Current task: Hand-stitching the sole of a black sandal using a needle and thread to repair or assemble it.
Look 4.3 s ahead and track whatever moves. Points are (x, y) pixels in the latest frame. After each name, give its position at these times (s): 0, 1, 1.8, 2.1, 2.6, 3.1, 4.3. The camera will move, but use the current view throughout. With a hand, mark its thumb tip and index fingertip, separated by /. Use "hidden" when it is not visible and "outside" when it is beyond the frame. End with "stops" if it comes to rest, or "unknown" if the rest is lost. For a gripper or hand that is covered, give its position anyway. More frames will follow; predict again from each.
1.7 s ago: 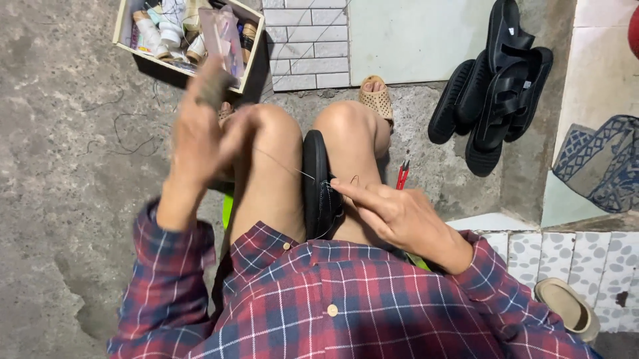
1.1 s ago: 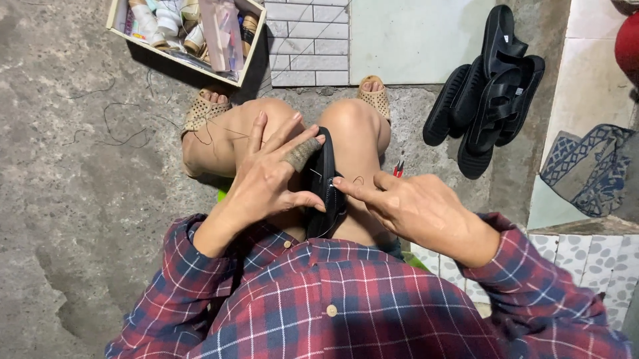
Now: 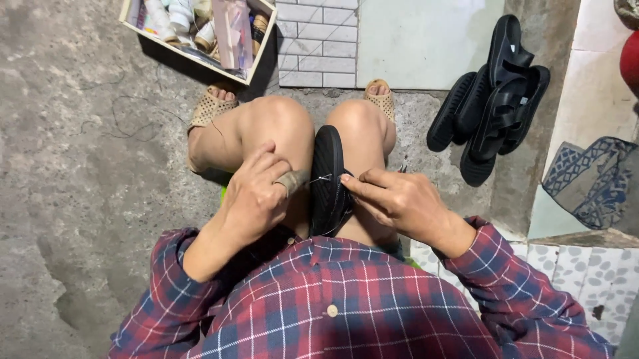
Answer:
wooden-handled stitching awl: (337, 178) (361, 183) (386, 210) (368, 203) (363, 196) (401, 214) (359, 206)
dark sewing thread: (313, 179) (327, 184) (285, 171) (347, 190) (340, 185) (336, 183) (335, 187)
left hand: (294, 186)/(291, 185) (320, 189)/(314, 175) (360, 195)/(339, 194) (340, 193)/(322, 201) (326, 185)/(321, 192) stops
right hand: (359, 194)/(344, 183) (399, 203)/(371, 188) (389, 219)/(393, 221) (375, 217)/(375, 211) (365, 206)/(364, 205) (404, 224)/(397, 228) (360, 211)/(354, 213)

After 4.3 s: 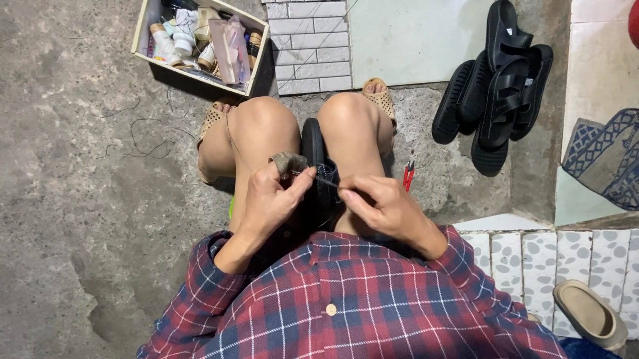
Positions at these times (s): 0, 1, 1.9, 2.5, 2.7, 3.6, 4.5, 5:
wooden-handled stitching awl: (344, 188) (341, 172) (338, 117) (427, 150) (401, 157) (394, 155) (394, 155) hidden
red thread snips: (408, 176) (408, 176) (408, 176) (408, 176) (408, 176) (413, 171) (358, 208) (344, 207)
dark sewing thread: (321, 174) (319, 165) (309, 134) (290, 157) (290, 157) (290, 157) (302, 165) (308, 172)
left hand: (310, 171)/(305, 178) (269, 113)/(287, 136) (295, 13)/(303, 45) (188, 117)/(177, 108) (235, 131)/(233, 128) (287, 140)/(287, 135) (298, 165)/(298, 162) (303, 167)/(303, 165)
right hand: (346, 193)/(340, 196) (336, 184)/(331, 178) (331, 170)/(329, 172) (406, 155)/(413, 140) (384, 166)/(390, 157) (403, 175)/(413, 171) (335, 203)/(335, 176) (331, 189)/(327, 173)

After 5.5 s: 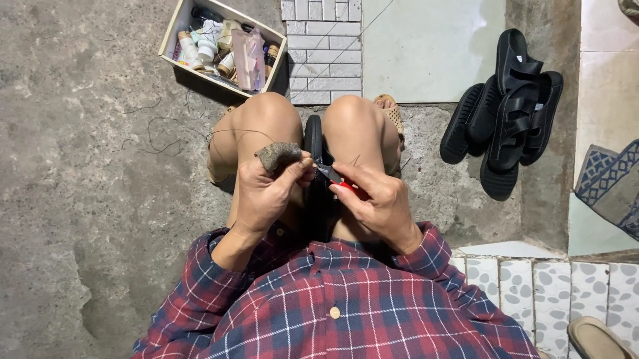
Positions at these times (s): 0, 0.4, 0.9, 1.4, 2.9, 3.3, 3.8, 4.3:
red thread snips: (339, 182) (335, 179) (376, 169) (355, 174) hidden (344, 166) (321, 171) (324, 178)
dark sewing thread: (313, 164) (312, 165) (275, 146) (275, 146) (296, 165) (288, 164) (217, 142) (217, 142)
left hand: (309, 157)/(308, 155) (309, 158)/(309, 158) (48, 147)/(42, 146) (265, 160)/(256, 125) (303, 162)/(297, 164) (280, 153)/(280, 167) (288, 167)/(292, 153) (284, 161)/(291, 166)
right hand: (334, 183)/(332, 166) (332, 181)/(329, 167) (364, 175)/(370, 150) (345, 179)/(355, 154) (335, 169)/(336, 177) (337, 167)/(338, 135) (309, 170)/(308, 158) (307, 173)/(306, 163)

